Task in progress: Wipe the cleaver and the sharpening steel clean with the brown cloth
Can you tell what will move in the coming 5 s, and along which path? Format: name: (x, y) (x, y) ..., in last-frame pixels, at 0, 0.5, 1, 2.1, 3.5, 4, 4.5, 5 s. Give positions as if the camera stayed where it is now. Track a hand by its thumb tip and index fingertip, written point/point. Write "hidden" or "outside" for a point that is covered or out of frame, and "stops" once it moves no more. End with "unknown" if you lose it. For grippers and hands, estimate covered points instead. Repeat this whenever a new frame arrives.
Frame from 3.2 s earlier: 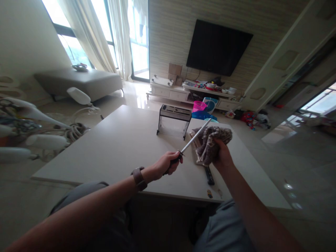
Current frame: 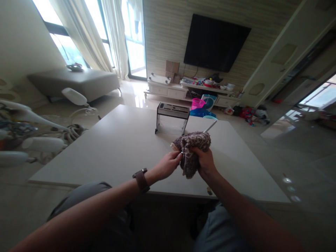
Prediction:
sharpening steel with black handle: (189, 148) (191, 149) (182, 138) (182, 137) (181, 160) (186, 163) (173, 144) (176, 136)
brown patterned cloth: (191, 150) (216, 138) (216, 137) hidden (181, 153) (178, 151) (164, 134) (162, 131)
left hand: (185, 154)/(182, 162) (186, 160)/(182, 162) (177, 149)/(176, 155) (181, 151)/(174, 157) (184, 145)/(188, 141) (180, 151)/(181, 150) (167, 137)/(169, 132) (155, 128)/(163, 128)
right hand: (191, 147)/(194, 142) (215, 134)/(218, 132) (219, 133)/(219, 131) unknown

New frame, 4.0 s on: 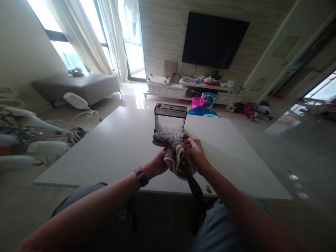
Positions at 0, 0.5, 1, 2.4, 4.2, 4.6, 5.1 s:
sharpening steel with black handle: (182, 162) (168, 143) (171, 135) (162, 142) (164, 142) (167, 140) (163, 141)
brown patterned cloth: (174, 150) (159, 134) (157, 131) (145, 120) (126, 114) (165, 136) (153, 125)
left hand: (176, 149)/(177, 149) (162, 136)/(165, 131) (150, 128)/(158, 128) (145, 119)/(147, 114) (128, 110)/(133, 105) (162, 134)/(165, 129) (153, 124)/(153, 121)
right hand: (182, 144)/(184, 143) (177, 149)/(179, 152) (178, 149)/(180, 154) (171, 154)/(171, 159) (174, 156)/(176, 159) (175, 155)/(175, 154) (169, 156)/(172, 157)

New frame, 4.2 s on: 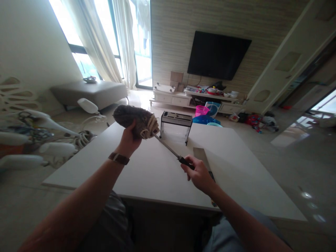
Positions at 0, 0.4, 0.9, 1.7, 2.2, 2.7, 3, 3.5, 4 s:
sharpening steel with black handle: (171, 150) (174, 148) (170, 149) (175, 147) (171, 148) (170, 151) (177, 145) (176, 153) (168, 151)
brown patterned cloth: (137, 122) (173, 144) (161, 133) (166, 139) (164, 136) (151, 129) (145, 125) (176, 146) (141, 122)
left hand: (139, 119)/(144, 114) (171, 143)/(172, 137) (161, 133)/(162, 129) (165, 138)/(168, 133) (164, 135)/(163, 131) unknown

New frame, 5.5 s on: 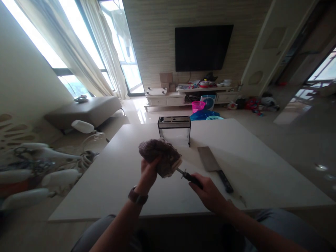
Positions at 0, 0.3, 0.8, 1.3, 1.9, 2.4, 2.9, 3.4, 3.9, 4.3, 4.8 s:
sharpening steel with black handle: (178, 169) (179, 172) (185, 173) (182, 174) (180, 176) (184, 178) (182, 176) (181, 178) (185, 172) (185, 178) (182, 178)
brown patterned cloth: (161, 156) (147, 153) (177, 169) (176, 169) (151, 157) (181, 175) (173, 167) (152, 156) (162, 161) (183, 177) (164, 162)
left hand: (162, 155)/(158, 149) (148, 151)/(144, 147) (178, 170)/(175, 161) (177, 169)/(172, 162) (152, 155)/(152, 150) (183, 178)/(178, 167) (174, 168)/(169, 159) (154, 156)/(150, 150) (162, 163)/(163, 156) (184, 178)/(180, 168) (164, 161)/(160, 155)
right hand: (189, 183)/(189, 185) (192, 184)/(191, 185) (195, 185)/(193, 184) (191, 189)/(189, 192) (192, 191)/(194, 195) (193, 191)/(194, 195) (192, 189)/(191, 190) (191, 191)/(192, 193) (196, 185)/(193, 192) (193, 189)/(195, 199) (193, 189)/(192, 197)

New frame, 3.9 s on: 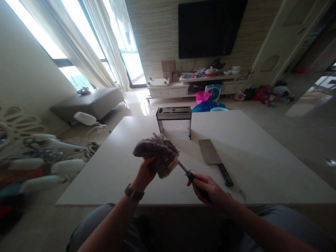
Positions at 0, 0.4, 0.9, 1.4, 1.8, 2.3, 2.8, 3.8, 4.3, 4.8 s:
sharpening steel with black handle: (181, 165) (181, 171) (178, 171) (178, 171) (181, 170) (179, 170) (180, 167) (178, 168) (202, 148) (205, 151)
brown patterned cloth: (158, 153) (179, 170) (159, 155) (154, 151) (178, 168) (161, 155) (152, 151) (140, 145) (159, 157) (169, 163)
left hand: (157, 156)/(159, 149) (179, 171)/(176, 160) (159, 154)/(157, 147) (153, 151)/(155, 144) (178, 171)/(176, 161) (162, 155)/(159, 149) (156, 152)/(157, 145) (141, 143)/(141, 138) (147, 151)/(157, 149) unknown
right hand: (192, 179)/(189, 185) (188, 182)/(191, 192) (188, 183)/(187, 190) (187, 186)/(190, 188) (186, 184)/(187, 184) (187, 185)/(189, 186) (191, 180)/(191, 181) (191, 181)/(192, 182) (201, 165)/(205, 168) (198, 168)/(200, 168)

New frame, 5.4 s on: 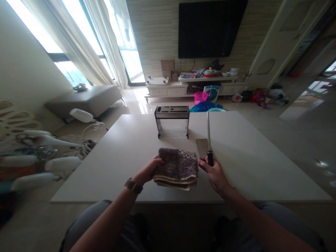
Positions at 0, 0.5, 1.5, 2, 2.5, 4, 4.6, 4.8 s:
sharpening steel with black handle: (209, 142) (215, 130) (170, 98) (154, 76) (161, 109) (164, 111) stops
brown patterned cloth: (176, 168) (171, 173) stops
cleaver with black handle: (205, 151) (205, 151) (205, 151) (205, 151) (205, 151) (217, 136) (205, 85) (190, 86)
left hand: (166, 163)/(168, 157) (164, 167)/(165, 151) (170, 174)/(172, 157) (168, 177)/(172, 155) (167, 172)/(170, 152) (168, 172)/(170, 154) stops
right hand: (199, 160)/(206, 162) (216, 147)/(216, 149) (197, 91)/(197, 90) (170, 67)/(172, 55) (166, 97)/(168, 90) (230, 135)/(229, 132) (210, 51)/(218, 34) (193, 52)/(198, 35)

